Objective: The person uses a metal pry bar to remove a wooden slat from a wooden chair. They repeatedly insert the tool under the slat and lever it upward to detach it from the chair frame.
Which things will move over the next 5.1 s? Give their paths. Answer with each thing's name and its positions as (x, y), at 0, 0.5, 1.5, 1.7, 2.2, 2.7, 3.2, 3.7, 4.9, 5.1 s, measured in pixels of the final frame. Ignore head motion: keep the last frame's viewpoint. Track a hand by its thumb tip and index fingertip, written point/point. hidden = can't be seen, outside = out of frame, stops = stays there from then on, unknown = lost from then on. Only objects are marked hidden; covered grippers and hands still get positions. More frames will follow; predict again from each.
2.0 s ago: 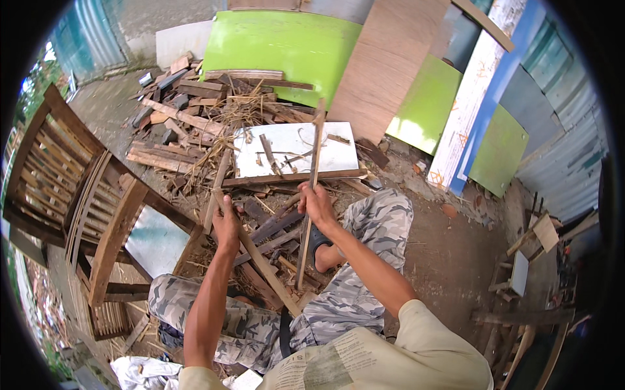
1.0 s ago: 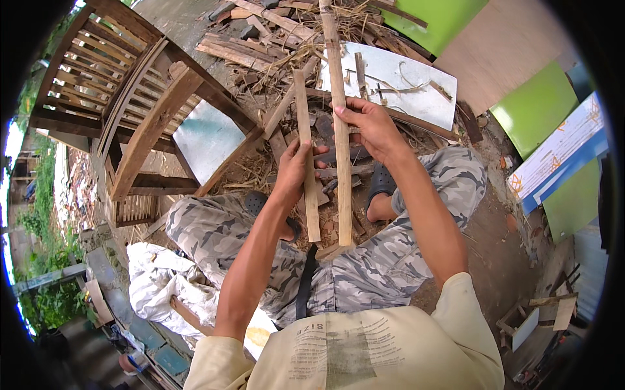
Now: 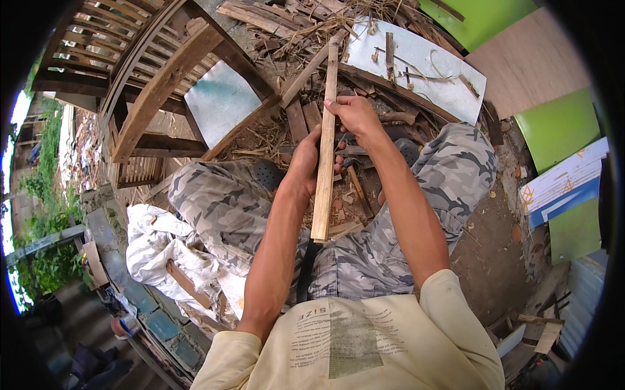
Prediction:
long pale wooden slat: (327, 135) (332, 134) (342, 135) (344, 134) (346, 134) (346, 128) (349, 125) (348, 100) (278, 112) (287, 112)
short wooden slat: (323, 166) (326, 165) (341, 157) (341, 160) (338, 168) (343, 168) (346, 168) (337, 165) (298, 151) (303, 149)
left hand: (321, 125)/(338, 131) (335, 119)/(341, 131) (333, 123)/(350, 138) (335, 121)/(351, 136) (339, 121)/(353, 137) (341, 118)/(353, 139) (345, 115)/(358, 137) (337, 124)/(347, 144) (267, 93)/(285, 101) (280, 98)/(294, 107)
right hand: (324, 101)/(326, 111) (327, 103)/(334, 113) (331, 111)/(338, 109) (334, 109)/(339, 109) (338, 111)/(341, 113) (338, 102)/(339, 100) (344, 98)/(343, 96) (351, 80)/(345, 82) (316, 144)/(323, 135) (381, 159)/(386, 155)

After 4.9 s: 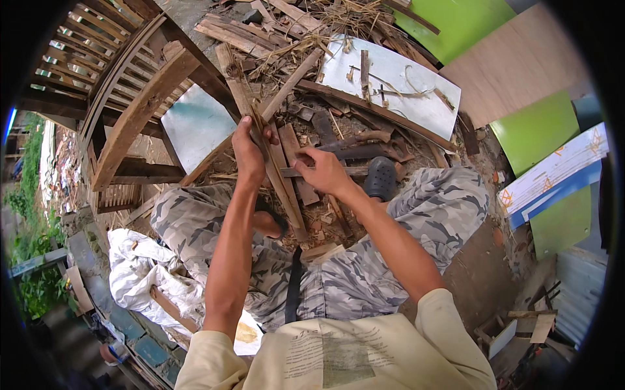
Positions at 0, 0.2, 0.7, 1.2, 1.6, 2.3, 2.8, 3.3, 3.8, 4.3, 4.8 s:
long pale wooden slat: (257, 135) (266, 133) (277, 135) (268, 121) (293, 94) (224, 130) (226, 126) (226, 127) (226, 122) (227, 117) (241, 110)
short wooden slat: (277, 174) (282, 171) (284, 168) (274, 169) (244, 142) (168, 171) (167, 172) (165, 173) (167, 170) (169, 167) (179, 165)
hand saw with wooden handle: (361, 153) (361, 153) (361, 153) (359, 149) (403, 135) (337, 96) (258, 148) (252, 145) (244, 138) (253, 130) (245, 94)
left hand: (246, 116)/(264, 123) (258, 120)/(272, 128) (268, 133)/(282, 149) (267, 120)/(278, 133) (294, 99)/(288, 84) (265, 109)/(249, 102) (246, 109)/(242, 113) (247, 109)/(240, 120) (245, 107)/(241, 116) (246, 101)/(238, 115) (260, 101)/(259, 104)
right hand: (295, 165)/(301, 155) (358, 175)/(363, 171) (401, 161)/(412, 153) (406, 151)/(416, 142) (433, 129)/(434, 126) (401, 181)/(416, 148) (343, 224)/(342, 206) (331, 216)/(331, 190) (325, 212)/(325, 189) (325, 211)/(327, 186) (314, 186)/(317, 159)

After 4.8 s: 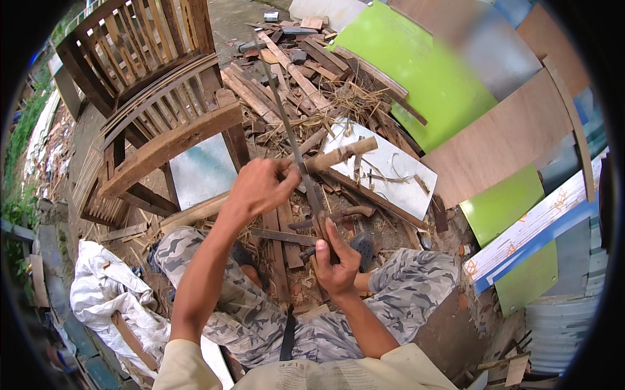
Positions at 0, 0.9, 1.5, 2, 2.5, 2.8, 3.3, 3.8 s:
long pale wooden slat: (273, 178) (321, 209) (347, 224) (243, 143) (205, 114) (202, 114) (194, 121) (195, 121)
short wooden slat: (207, 210) (261, 247) (309, 272) stops
hand saw with wooden handle: (304, 174) (396, 145) (428, 150) (418, 147) (396, 137) (358, 134) (341, 130) (292, 152)
left hand: (295, 176)/(287, 177) (338, 198)/(336, 205) (328, 211)/(323, 216) (271, 140)/(263, 127) (228, 102)/(219, 86) (228, 90)/(198, 83) (223, 94)/(192, 81) (242, 105)/(204, 85)
right hand: (323, 253)/(331, 232) (394, 178)/(405, 165) (418, 182)/(429, 168) (413, 170)/(420, 162) (394, 169)/(400, 158) (372, 177)/(377, 158) (357, 192)/(363, 164) (315, 220)/(323, 184)

